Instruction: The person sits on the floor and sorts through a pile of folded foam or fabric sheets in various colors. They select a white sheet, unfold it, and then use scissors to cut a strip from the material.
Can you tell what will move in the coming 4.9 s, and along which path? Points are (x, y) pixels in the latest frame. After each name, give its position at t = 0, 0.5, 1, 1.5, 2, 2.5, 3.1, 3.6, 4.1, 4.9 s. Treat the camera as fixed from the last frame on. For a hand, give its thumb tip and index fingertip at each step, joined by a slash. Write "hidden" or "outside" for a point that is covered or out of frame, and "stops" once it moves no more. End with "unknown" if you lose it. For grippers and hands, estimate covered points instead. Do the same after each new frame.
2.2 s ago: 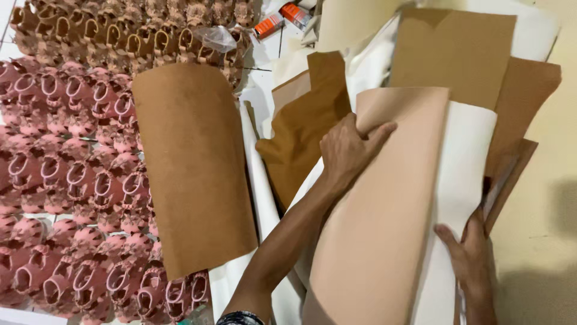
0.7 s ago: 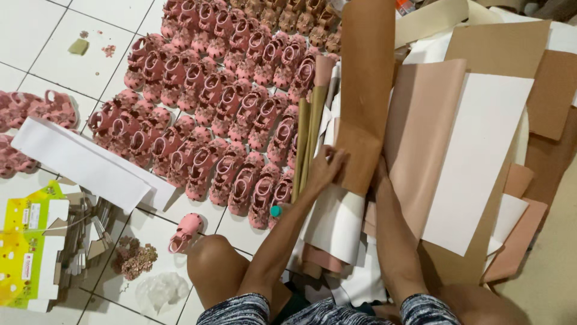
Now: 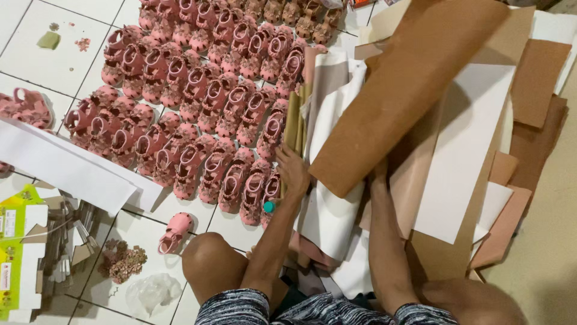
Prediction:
brown suede sheet: (406, 90) (359, 87) (352, 91) outside outside (532, 74) stops
peach folded sheet: (410, 172) (410, 172) (410, 172) (410, 172) (418, 152) (486, 125) outside (576, 189) (519, 179) (515, 152)
white foam sheet: (464, 153) (464, 153) (464, 153) (464, 153) (464, 153) (464, 153) (519, 68) outside outside (538, 174)
olive folded sheet: (294, 131) (310, 101) (296, 115) (504, 105) (518, 108) (505, 102) stops
white folded leather sheet: (329, 199) (327, 218) (365, 251) (482, 246) (440, 249) stops
tan stiff sheet: (505, 45) (505, 45) (505, 45) (505, 45) (505, 45) (505, 45) (505, 45) (505, 45) (505, 45) (447, 117)
white crumpled leather sheet: (393, 126) (393, 126) (393, 126) (393, 126) (393, 126) (393, 126) (393, 126) (393, 126) (374, 138) (406, 122)
left hand: (301, 158)/(281, 145) (322, 153)/(326, 152) (344, 156)/(354, 152) (521, 150)/(498, 114) (370, 132)/(344, 116) (427, 137)/(407, 108) (438, 146)/(431, 104) (438, 184)/(425, 146) (340, 156)/(327, 158) (403, 183)/(399, 180)
right hand: (367, 137)/(359, 142) (362, 135)/(359, 133) (401, 131)/(389, 122) outside (500, 166)/(524, 138) (505, 138)/(518, 130) (418, 183)/(421, 143) (531, 189)/outside (487, 189)/(540, 176) (373, 135)/(378, 110)

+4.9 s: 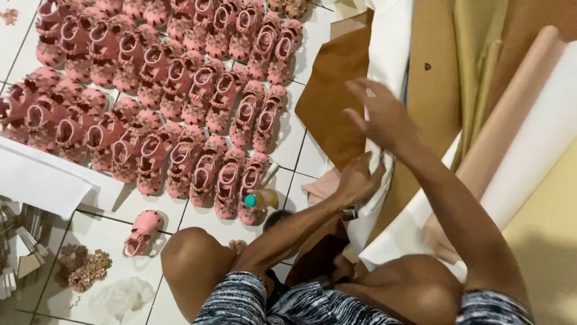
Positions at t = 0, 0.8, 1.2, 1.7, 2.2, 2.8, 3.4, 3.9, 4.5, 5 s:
tan stiff sheet: (431, 90) (424, 80) (424, 80) (461, 70) (470, 56) stops
white crumpled leather sheet: (386, 99) (393, 128) (410, 107) (430, 103) (412, 81) (408, 42) (394, 43) stops
dark ochre fabric piece: (332, 95) (362, 98) (375, 101) (386, 116) (386, 97) (405, 95) (396, 95) (401, 91) (398, 88) (396, 85)
cream fabric scraps: hidden (331, 108) (331, 108) (331, 108) (331, 108) (363, 61) (350, 67) (355, 60) (355, 63) (347, 63)
left hand: (382, 165)/(378, 162) (366, 147)/(366, 143) (373, 152)/(369, 147) (426, 200)/(422, 191) (432, 198)/(431, 188) (426, 204)/(426, 194) (415, 202)/(416, 192) (363, 127)/(358, 121) (374, 129)/(375, 123) (378, 139)/(377, 115)
right hand: (351, 115)/(356, 87) (355, 122)/(377, 82) (404, 111)/(391, 77) (398, 128)/(416, 88) (334, 127)/(328, 104) (386, 62)/(392, 30) (364, 85)/(377, 57) (377, 58)/(375, 56) (370, 82)/(385, 57) (357, 99)/(380, 58)

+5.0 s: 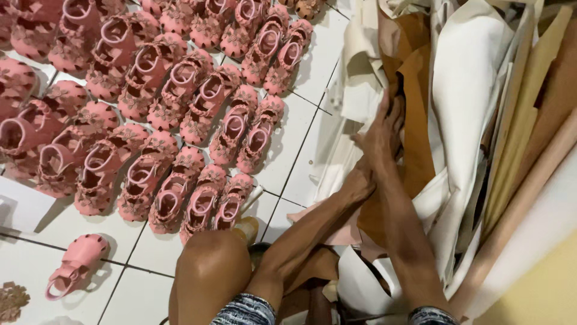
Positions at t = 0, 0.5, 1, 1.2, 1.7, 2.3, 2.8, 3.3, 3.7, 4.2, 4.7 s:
peach folded sheet: (521, 212) (521, 212) (521, 212) (521, 212) (521, 212) (459, 242) (478, 198) stops
white crumpled leather sheet: (464, 113) (464, 113) (464, 113) (464, 113) (406, 166) (386, 172) (363, 131) stops
dark ochre fabric piece: (413, 126) (441, 137) (422, 127) (405, 124) (340, 98) stops
cream fabric scraps: (361, 86) (402, 80) (377, 85) (360, 94) (334, 44) stops
small bottle with teal cap: (247, 228) (247, 228) (247, 228) (247, 228) (247, 228) (247, 228) (247, 228) (231, 226) (222, 240) (251, 227) (252, 213)
left hand: (376, 173)/(380, 147) (395, 171)/(399, 142) (388, 173)/(374, 137) (387, 165)/(369, 141) (352, 164)/(354, 167) (385, 186)/(363, 163) (272, 207)/(270, 207) (268, 235)/(265, 215) (268, 234)/(269, 212) (264, 238)/(262, 229) (241, 271)/(235, 261)
right hand: (361, 126)/(398, 89) (403, 119)/(416, 117) (386, 119)/(409, 99) (354, 135)/(375, 101) (334, 125)/(349, 98) (458, 168)/(489, 145) (334, 177)/(341, 147) (240, 238)/(218, 217) (237, 242)/(224, 220) (239, 239)/(228, 213) (259, 255)/(276, 202)

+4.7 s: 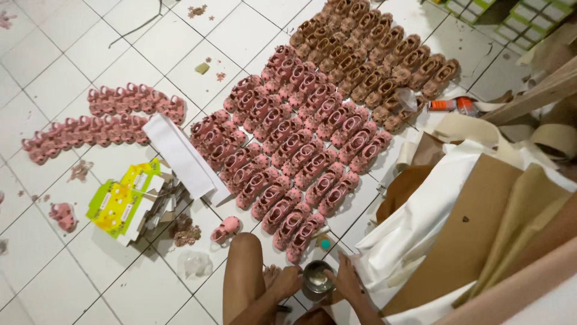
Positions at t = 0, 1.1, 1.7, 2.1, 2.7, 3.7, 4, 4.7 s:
left hand: (304, 276)/(302, 271) outside outside outside outside outside outside outside
right hand: (317, 265)/(337, 237) outside/(312, 281) (120, 319)/(173, 279) outside outside outside outside outside

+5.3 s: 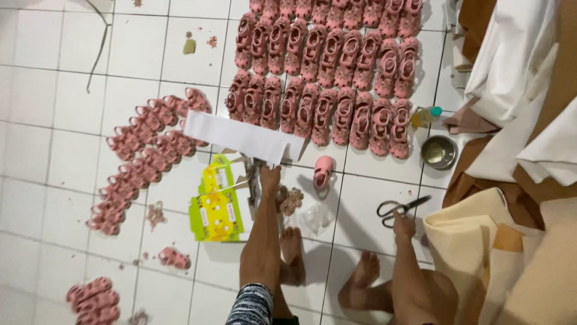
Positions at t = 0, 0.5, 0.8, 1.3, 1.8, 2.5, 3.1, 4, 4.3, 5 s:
long white strip: (243, 138) (242, 133) (239, 127) (338, 145) (356, 48) outside outside outside outside outside
black scissors: (401, 209) (394, 203) (383, 200) (382, 123) (410, 76) outside outside outside outside outside
left hand: (282, 156)/(273, 159) (274, 133)/(269, 136) (263, 137)/(265, 140) (296, 255)/(295, 243) (255, 60)/(301, 89) outside outside outside outside outside
right hand: (390, 195)/(398, 203) (382, 188)/(411, 192) (369, 175)/(370, 182) (344, 107)/(348, 91) (379, 66)/(384, 11) outside outside outside outside outside

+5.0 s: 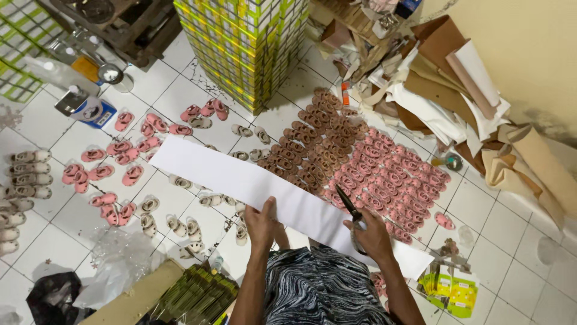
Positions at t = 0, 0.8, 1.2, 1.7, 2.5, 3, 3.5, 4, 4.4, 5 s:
long white strip: (284, 203) (324, 230) (326, 250) (319, 214) (303, 217) (321, 228) (337, 236) (375, 287) outside outside
black scissors: (353, 215) (382, 265) (380, 288) (372, 280) (344, 279) (346, 311) (345, 319) outside outside outside
left hand: (271, 199)/(266, 197) (310, 218)/(309, 212) (314, 235)/(314, 229) (318, 213)/(319, 214) (294, 184)/(297, 181) (325, 174)/(339, 173) (353, 190)/(361, 190) (397, 255)/(397, 251) outside outside
right hand: (344, 222)/(354, 215) (372, 270)/(381, 266) (370, 292)/(379, 288) (359, 275)/(360, 272) (331, 280)/(338, 276) (336, 308)/(337, 303) (340, 316)/(337, 317) outside outside outside

